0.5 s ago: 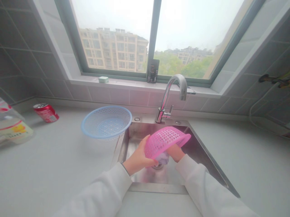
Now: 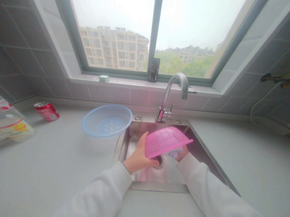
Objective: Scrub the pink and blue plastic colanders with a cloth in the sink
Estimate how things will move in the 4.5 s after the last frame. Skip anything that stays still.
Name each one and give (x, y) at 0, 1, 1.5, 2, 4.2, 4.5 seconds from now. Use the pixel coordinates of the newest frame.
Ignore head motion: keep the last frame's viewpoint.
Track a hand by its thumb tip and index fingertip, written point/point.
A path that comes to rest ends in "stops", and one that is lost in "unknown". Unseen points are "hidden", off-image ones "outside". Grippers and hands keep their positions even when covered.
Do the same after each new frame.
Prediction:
pink plastic colander: (167, 140) (170, 140) (171, 135) (168, 137) (166, 140) (167, 141)
pale lavender cloth: (176, 153) (181, 150) (162, 158) hidden hidden hidden
left hand: (159, 165)/(147, 131) (160, 171)/(150, 136) (159, 163)/(154, 137) (159, 162)/(155, 139) (160, 168)/(148, 133) (161, 164)/(150, 134)
right hand: (174, 131)/(161, 132) (182, 131)/(169, 130) (155, 144)/(153, 135) unknown

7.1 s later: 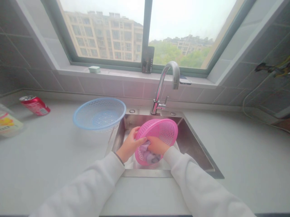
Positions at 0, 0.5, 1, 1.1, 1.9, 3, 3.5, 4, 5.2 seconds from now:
pink plastic colander: (156, 137) (157, 137) (157, 139) (157, 138) (155, 134) (155, 129) (155, 130) (157, 132) (156, 134)
pale lavender cloth: (150, 153) (147, 147) (151, 154) (150, 152) (150, 147) (152, 140) (152, 140) (150, 144) hidden
left hand: (148, 137)/(142, 128) (146, 138)/(141, 127) (148, 139)/(143, 129) (147, 138)/(142, 128) (146, 136)/(140, 126) (145, 137)/(139, 123) (145, 138)/(141, 123) (145, 137)/(141, 124) (150, 143)/(140, 124)
right hand: (149, 146)/(143, 143) (144, 140)/(141, 134) (148, 148)/(143, 145) (147, 147)/(142, 144) (149, 144)/(148, 144) (155, 138)/(151, 135) (153, 139)/(150, 134) (150, 141)/(147, 139) unknown

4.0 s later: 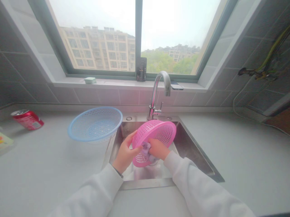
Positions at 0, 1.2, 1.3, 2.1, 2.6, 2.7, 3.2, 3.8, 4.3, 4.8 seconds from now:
pale lavender cloth: (148, 151) hidden hidden (147, 151) (150, 153) (146, 158) (151, 148) (149, 153) (145, 152) (154, 144)
left hand: (142, 145)/(138, 131) (148, 151)/(137, 132) (147, 150)/(137, 132) (142, 144)/(137, 133) (143, 146)/(137, 133) (143, 146)/(138, 133) (142, 145)/(136, 132) (140, 143)/(136, 131) (143, 143)/(138, 132) (148, 152)/(136, 130)

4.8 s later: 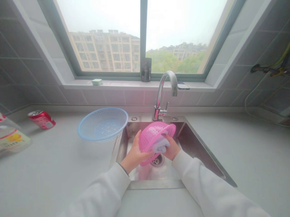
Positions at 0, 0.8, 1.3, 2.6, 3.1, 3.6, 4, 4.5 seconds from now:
pink plastic colander: (155, 139) (157, 142) (158, 142) (159, 144) (158, 141) (158, 141) (159, 143) (159, 140)
pale lavender cloth: (160, 145) (152, 158) (156, 157) (151, 158) (152, 157) (153, 158) (158, 159) (157, 157)
left hand: (154, 153)/(141, 131) (149, 146)/(140, 132) (150, 149)/(142, 134) (151, 149)/(144, 134) (150, 148)/(142, 133) (150, 148)/(143, 134) (152, 149)/(145, 134) (151, 150)/(144, 134)
right hand: (158, 132)/(152, 136) (148, 151)/(146, 150) (154, 154)/(151, 150) (148, 153)/(144, 148) (148, 152)/(144, 149) (148, 154)/(145, 151) (152, 155)/(150, 151) (153, 153)/(149, 147)

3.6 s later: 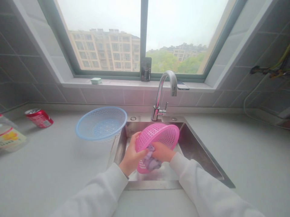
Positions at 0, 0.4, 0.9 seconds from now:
right hand: (147, 154)/(143, 152) (151, 156)/(149, 151) (152, 153)/(148, 147)

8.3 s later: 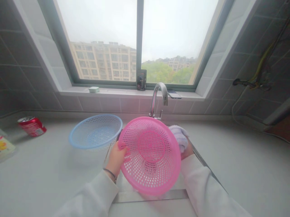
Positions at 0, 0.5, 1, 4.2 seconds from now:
pink plastic colander: hidden (145, 150) (150, 153) (95, 125)
blue plastic colander: (97, 131) (97, 131) (97, 131) (157, 156)
pale lavender cloth: hidden (172, 142) (172, 144) (151, 141)

